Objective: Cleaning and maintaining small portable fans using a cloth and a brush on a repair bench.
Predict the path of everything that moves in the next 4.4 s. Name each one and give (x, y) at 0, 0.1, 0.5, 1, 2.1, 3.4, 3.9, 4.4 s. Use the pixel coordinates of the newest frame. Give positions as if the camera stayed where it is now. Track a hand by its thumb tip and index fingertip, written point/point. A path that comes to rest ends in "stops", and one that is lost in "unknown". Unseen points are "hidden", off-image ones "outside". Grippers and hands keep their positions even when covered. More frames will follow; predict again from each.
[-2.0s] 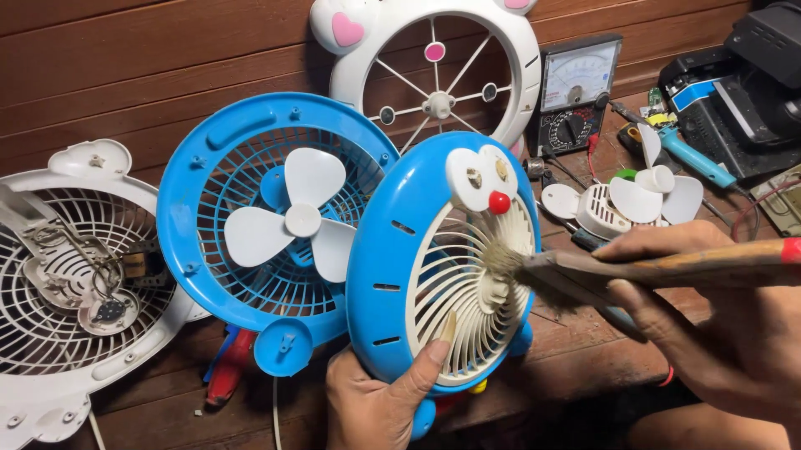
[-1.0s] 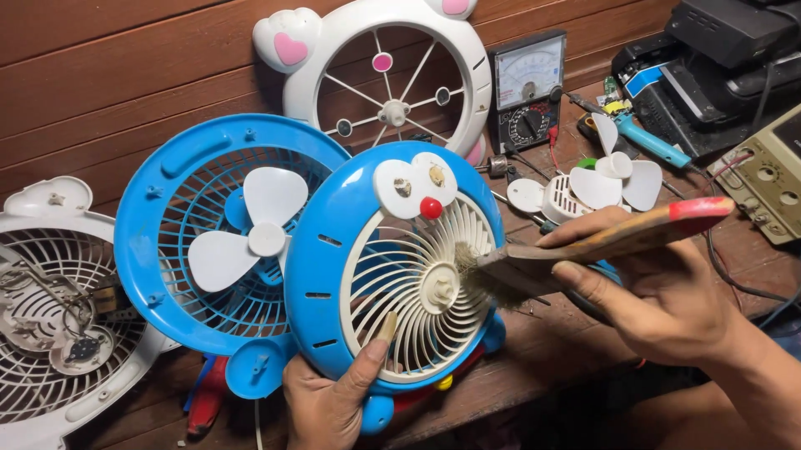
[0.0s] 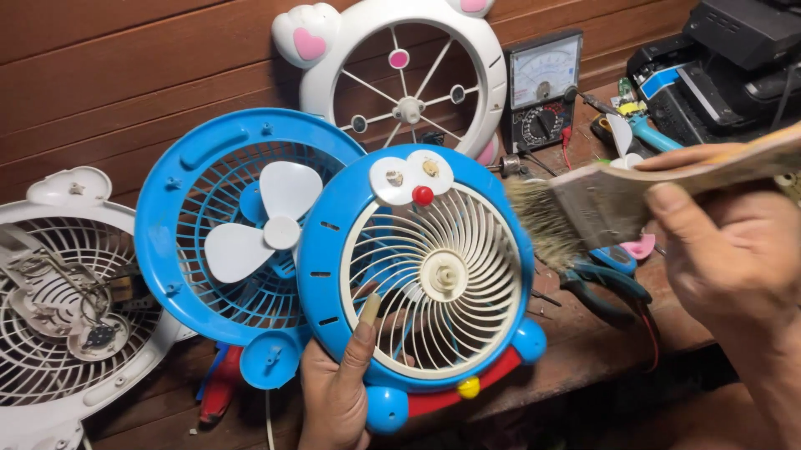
blue Doraemon fan front cover: (418, 275) (425, 278) (411, 273) (382, 265) (357, 257) (391, 274) stops
wooden paintbrush with red tip: (670, 190) (697, 186) (683, 211) (594, 263) (571, 280) (538, 330) (538, 346) (546, 343)
left hand: (378, 326)/(373, 300) (364, 323)/(364, 292) (348, 320)/(352, 292) (358, 331)/(344, 298) (383, 350)/(375, 320) (388, 331)/(374, 300) (389, 325)/(386, 306) (396, 330)/(396, 348)
right hand: (629, 201)/(621, 183) (675, 188)/(663, 171) (684, 199)/(679, 180) (568, 266)/(566, 246) (546, 266)/(567, 269) (516, 338)/(518, 317) (504, 346)/(509, 329) (520, 335)/(522, 319)

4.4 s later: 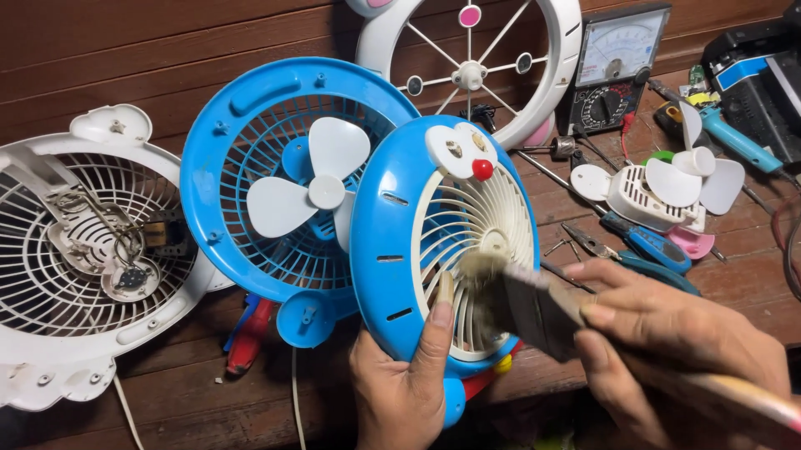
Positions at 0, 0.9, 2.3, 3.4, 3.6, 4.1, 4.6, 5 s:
wooden paintbrush with red tip: (619, 344) (632, 330) (694, 240) (646, 285) (662, 263) (659, 251) (670, 229) (658, 249)
left hand: (446, 312)/(441, 330) (449, 310)/(440, 303) (452, 315)/(434, 349) (489, 334)/(436, 394) (483, 330)/(463, 358) (481, 329)/(467, 342) (474, 335)/(445, 314) (471, 335)/(445, 336)
right hand: (588, 332)/(593, 316) (607, 325)/(601, 301) (696, 223)/(691, 202) (610, 269)/(610, 247) (624, 236)/(634, 232) (629, 226)/(633, 220) (628, 208)/(631, 205) (628, 214)/(632, 227)

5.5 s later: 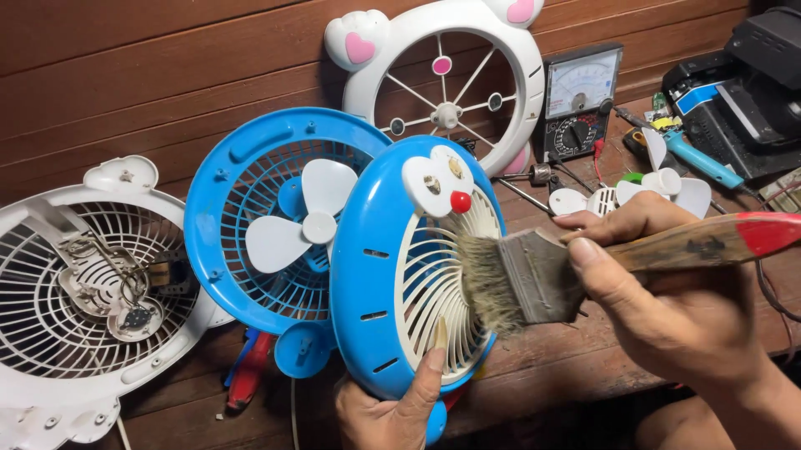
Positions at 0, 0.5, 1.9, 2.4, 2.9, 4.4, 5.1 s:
blue Doraemon fan front cover: (419, 273) (417, 285) (453, 302) (449, 292) (447, 290) (444, 283) (435, 284)
wooden paintbrush with red tip: (619, 260) (647, 264) (616, 337) (627, 312) (623, 283) (661, 252) (679, 263)
left hand: (441, 354)/(429, 359) (431, 347)/(403, 318) (485, 390)/(410, 392) (486, 386)/(447, 365) (488, 383)/(459, 400) (477, 376)/(411, 359) (461, 368)/(435, 340)
right hand: (583, 244)/(587, 252) (632, 243)/(626, 244) (581, 309)/(583, 291) (585, 288)/(588, 287) (580, 267)/(580, 261) (645, 225)/(641, 232) (691, 238)/(689, 225)

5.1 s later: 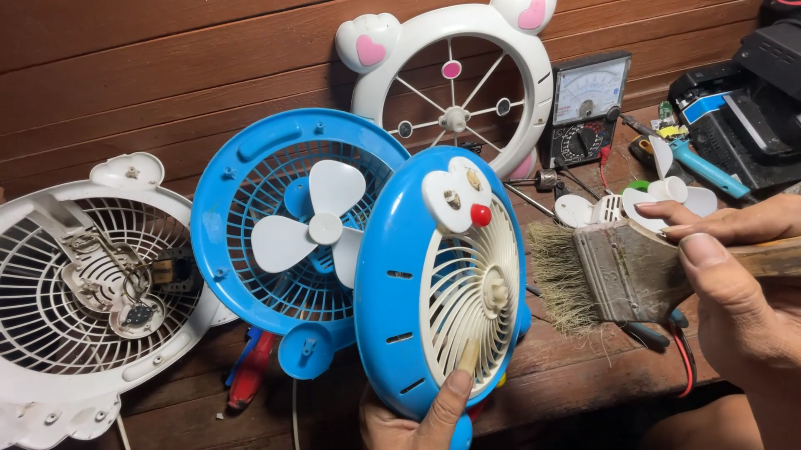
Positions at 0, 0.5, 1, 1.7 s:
blue Doraemon fan front cover: (442, 285) (438, 291) (439, 292) (462, 286)
wooden paintbrush with red tip: (688, 269) (678, 284) (653, 263) (625, 311)
left hand: (467, 370)/(441, 342) (468, 368)/(425, 346) (482, 363)/(431, 351) (494, 378)/(442, 377)
right hand: (701, 244)/(699, 231) (667, 275)/(664, 256) (638, 294)/(631, 274) (610, 322)/(592, 289)

